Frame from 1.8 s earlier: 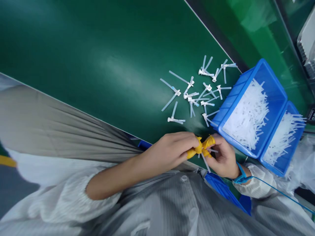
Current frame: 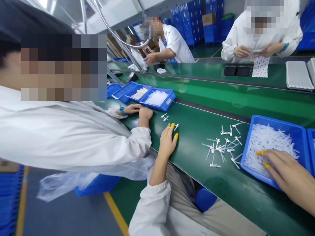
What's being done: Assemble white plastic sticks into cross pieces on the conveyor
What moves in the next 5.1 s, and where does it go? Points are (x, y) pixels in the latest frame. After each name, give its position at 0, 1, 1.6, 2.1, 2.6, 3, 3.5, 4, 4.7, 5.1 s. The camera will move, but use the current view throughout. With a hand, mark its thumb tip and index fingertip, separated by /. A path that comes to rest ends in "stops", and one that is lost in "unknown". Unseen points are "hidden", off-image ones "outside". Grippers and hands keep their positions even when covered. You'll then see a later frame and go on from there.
white connector with tubes: (177, 126) (178, 146) (233, 183) (230, 181) (231, 175) (231, 176) (232, 178) (234, 180) stops
translucent white plastic stick: hidden hidden (237, 195) (243, 205) (240, 196) (240, 187) (238, 188) (239, 188) (240, 192) (239, 190)
left hand: (175, 135)/(175, 125) (182, 152)/(184, 149) (232, 191)/(232, 190) (230, 189)/(229, 184) (229, 178)/(230, 176) (224, 180)/(233, 177) (227, 180)/(232, 180) (234, 188)/(234, 181) (233, 188)/(233, 185) (232, 183)/(233, 181)
right hand: (264, 165)/(259, 157) (275, 162)/(263, 157) (250, 198)/(235, 196) (254, 203)/(241, 202) (251, 195)/(237, 195) (249, 194)/(236, 189) (252, 196)/(237, 191) (250, 192)/(238, 183) (247, 194)/(237, 192) (246, 193)/(245, 198)

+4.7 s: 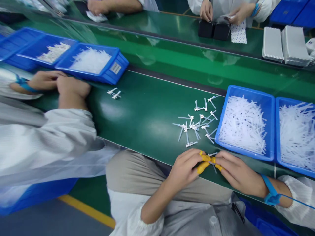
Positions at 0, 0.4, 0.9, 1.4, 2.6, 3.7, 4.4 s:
white connector with tubes: (210, 158) (209, 156) (212, 166) (212, 165) (213, 164) (212, 163) (213, 165)
translucent white plastic stick: (214, 167) (213, 165) (218, 175) (217, 175) (216, 174) (216, 175) hidden
right hand: (220, 167)/(210, 168) (219, 167)/(218, 171) (219, 164)/(217, 170) (219, 165)/(218, 171) (217, 165)/(213, 162) (219, 167)/(210, 163) (221, 169)/(217, 164)

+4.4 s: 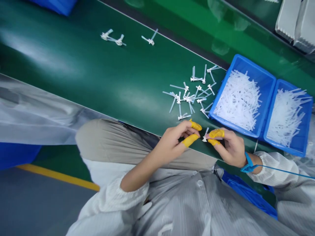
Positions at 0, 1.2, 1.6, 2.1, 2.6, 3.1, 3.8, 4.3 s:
white connector with tubes: (151, 41) (151, 41) (151, 41) (151, 41) (151, 41) (151, 41) (137, 18) (209, 146)
left hand: (197, 137)/(199, 133) (203, 143)/(200, 138) (204, 142)/(201, 138) (203, 142)/(202, 137) (201, 143)/(201, 140) (164, 68)/(165, 55) (140, 33)/(143, 28) (202, 146)/(208, 149)
right hand: (212, 142)/(210, 137) (208, 144)/(209, 140) (208, 143)/(210, 141) (209, 142)/(209, 140) (217, 151)/(215, 146) (233, 114)/(229, 107) (242, 110)/(236, 105) (228, 137)/(224, 139)

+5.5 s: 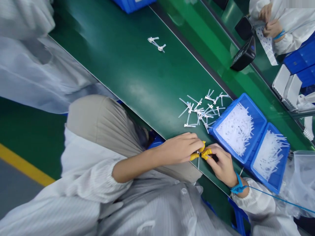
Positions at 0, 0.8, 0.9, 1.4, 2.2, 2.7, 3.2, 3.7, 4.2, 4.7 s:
left hand: (198, 154)/(198, 152) (196, 153)/(198, 152) (197, 153)/(198, 152) (198, 153)/(197, 152) (197, 148)/(196, 152) (198, 150)/(197, 150) (196, 149)/(195, 150) (203, 155)/(203, 154) (204, 158)/(205, 150) (203, 156)/(201, 155)
right hand: (206, 156)/(204, 155) (206, 156)/(206, 155) (206, 156)/(206, 156) (206, 155)/(206, 153) (206, 155)/(204, 159) (205, 158)/(201, 153) (205, 156)/(201, 156) (211, 162)/(209, 161) (209, 160)/(207, 158) (209, 161)/(211, 156)

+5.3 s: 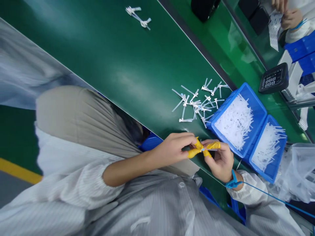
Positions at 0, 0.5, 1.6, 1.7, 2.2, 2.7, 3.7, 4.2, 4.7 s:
pair of white connectors with tubes: (138, 17) (138, 17) (138, 17) (138, 17) (138, 17) (148, 25) (195, 159) (200, 137) (200, 138)
left hand: (198, 149)/(196, 151) (200, 149)/(199, 150) (196, 151)/(200, 154) (198, 154)/(201, 155) (190, 109)/(197, 102) (146, 31)/(151, 30) (187, 151)/(192, 155) (197, 138)/(199, 136) (192, 139)/(202, 138)
right hand: (204, 153)/(208, 148) (207, 153)/(211, 148) (205, 151)/(205, 147) (206, 153)/(204, 149) (239, 138)/(243, 128) (230, 135)/(226, 131) (236, 132)/(233, 135) (239, 131)/(235, 131) (236, 155)/(227, 147)

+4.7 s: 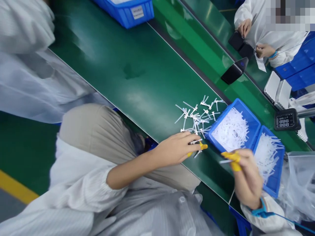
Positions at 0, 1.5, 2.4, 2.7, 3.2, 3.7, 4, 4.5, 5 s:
pair of white connectors with tubes: (199, 147) (196, 151) (195, 144) (199, 153) (198, 156) stops
translucent white plastic stick: (225, 161) (202, 164) (197, 163) (195, 163) (201, 165) (202, 167) (201, 167) (200, 167) (198, 167)
left hand: (192, 150)/(201, 148) (189, 153)/(198, 154) (195, 149)/(194, 148) (195, 155)/(197, 151) (196, 158)/(195, 155) (196, 161)/(195, 154) (197, 158)/(196, 156) (197, 160)/(195, 156) (196, 156)/(195, 158)
right hand: (233, 163)/(224, 155) (205, 163)/(203, 161) (205, 165)/(201, 164) (207, 166)/(204, 164) (204, 161)/(203, 161) (203, 162)/(204, 162) (205, 160)/(203, 158) (204, 160)/(203, 162) (203, 161)/(202, 163)

